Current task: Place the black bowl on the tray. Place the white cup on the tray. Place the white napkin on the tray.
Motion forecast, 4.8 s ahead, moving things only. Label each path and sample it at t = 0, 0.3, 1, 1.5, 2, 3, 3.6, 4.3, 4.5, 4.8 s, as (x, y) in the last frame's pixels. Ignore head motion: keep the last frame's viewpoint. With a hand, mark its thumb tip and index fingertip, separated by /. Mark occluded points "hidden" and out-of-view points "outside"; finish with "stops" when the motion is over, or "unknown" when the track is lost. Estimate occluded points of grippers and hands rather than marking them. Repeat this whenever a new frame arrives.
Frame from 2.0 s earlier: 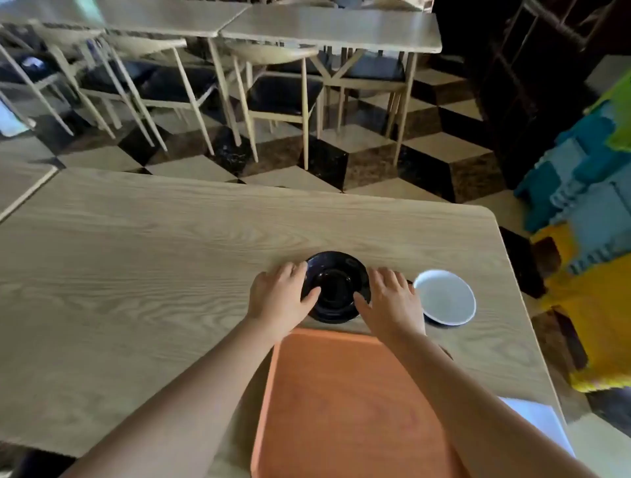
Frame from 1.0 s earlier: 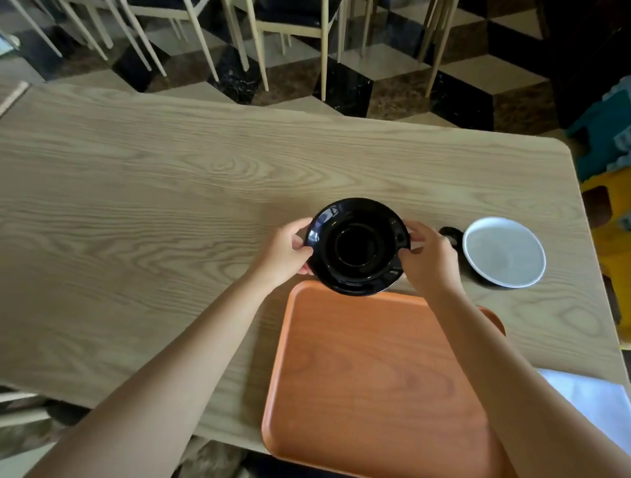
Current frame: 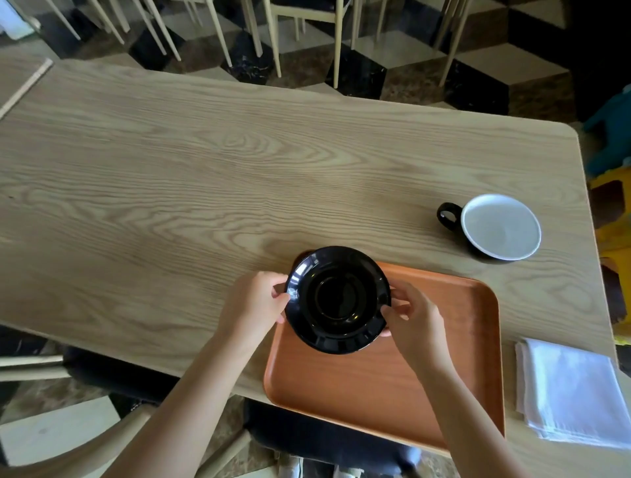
white cup with black handle: (500, 228) (500, 228) (500, 228) (493, 229) (496, 241) (469, 298) (475, 300) stops
folded white napkin: (572, 392) (572, 392) (572, 392) (572, 392) (572, 392) (572, 392) (572, 392) (558, 401) (572, 412) (597, 430)
left hand: (287, 291)/(293, 273) (283, 295)/(284, 275) (443, 214)/(441, 183) (458, 259)/(458, 223) (461, 272)/(462, 234) (449, 328)/(434, 296) (548, 423)/(559, 373) (544, 468)/(538, 419) (551, 473)/(550, 430) (544, 428)/(534, 386)
right hand: (387, 310)/(379, 280) (387, 309)/(381, 280) (506, 252)/(518, 219) (495, 267)/(511, 237) (505, 286)/(520, 258) (483, 349)/(492, 313) (555, 393)/(556, 357) (620, 411)/(602, 419) (618, 412)/(604, 414) outside

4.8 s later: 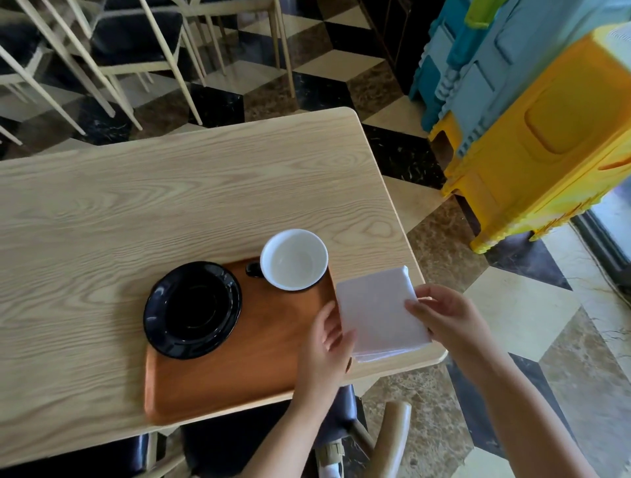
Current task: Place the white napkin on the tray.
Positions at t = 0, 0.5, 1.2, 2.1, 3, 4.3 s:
black saucer-like bowl: (192, 309) (192, 309) (192, 309) (191, 308) (194, 338) (190, 337)
folded white napkin: (382, 313) (310, 334) (302, 343) stops
left hand: (358, 330)/(346, 304) (284, 353)/(279, 327) (279, 374)/(287, 348) (174, 377)/(178, 351) (167, 424)/(176, 386) (267, 265)/(265, 250)
right hand: (403, 300)/(400, 305) (348, 336)/(331, 296) (325, 356)/(320, 332) (226, 355)/(227, 330) (228, 389)/(228, 364) (325, 264)/(317, 235)

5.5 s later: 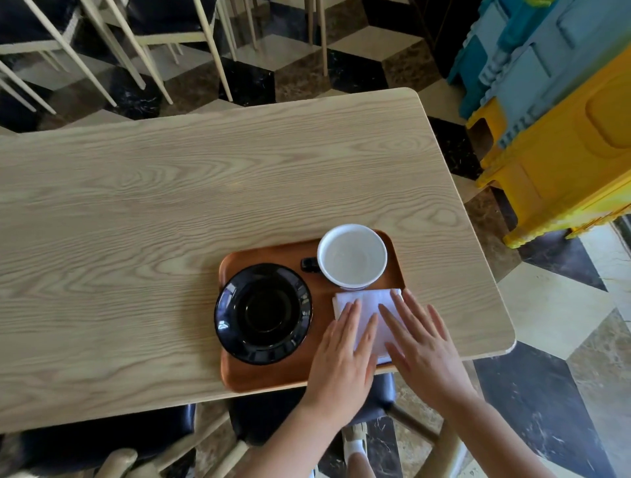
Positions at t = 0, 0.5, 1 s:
folded white napkin: (373, 325) (362, 326) (351, 328)
left hand: (372, 352)/(371, 319) (361, 354)/(358, 324) (350, 355)/(344, 324)
right hand: (390, 333)/(384, 306) (384, 338)/(378, 312) (371, 344)/(366, 314)

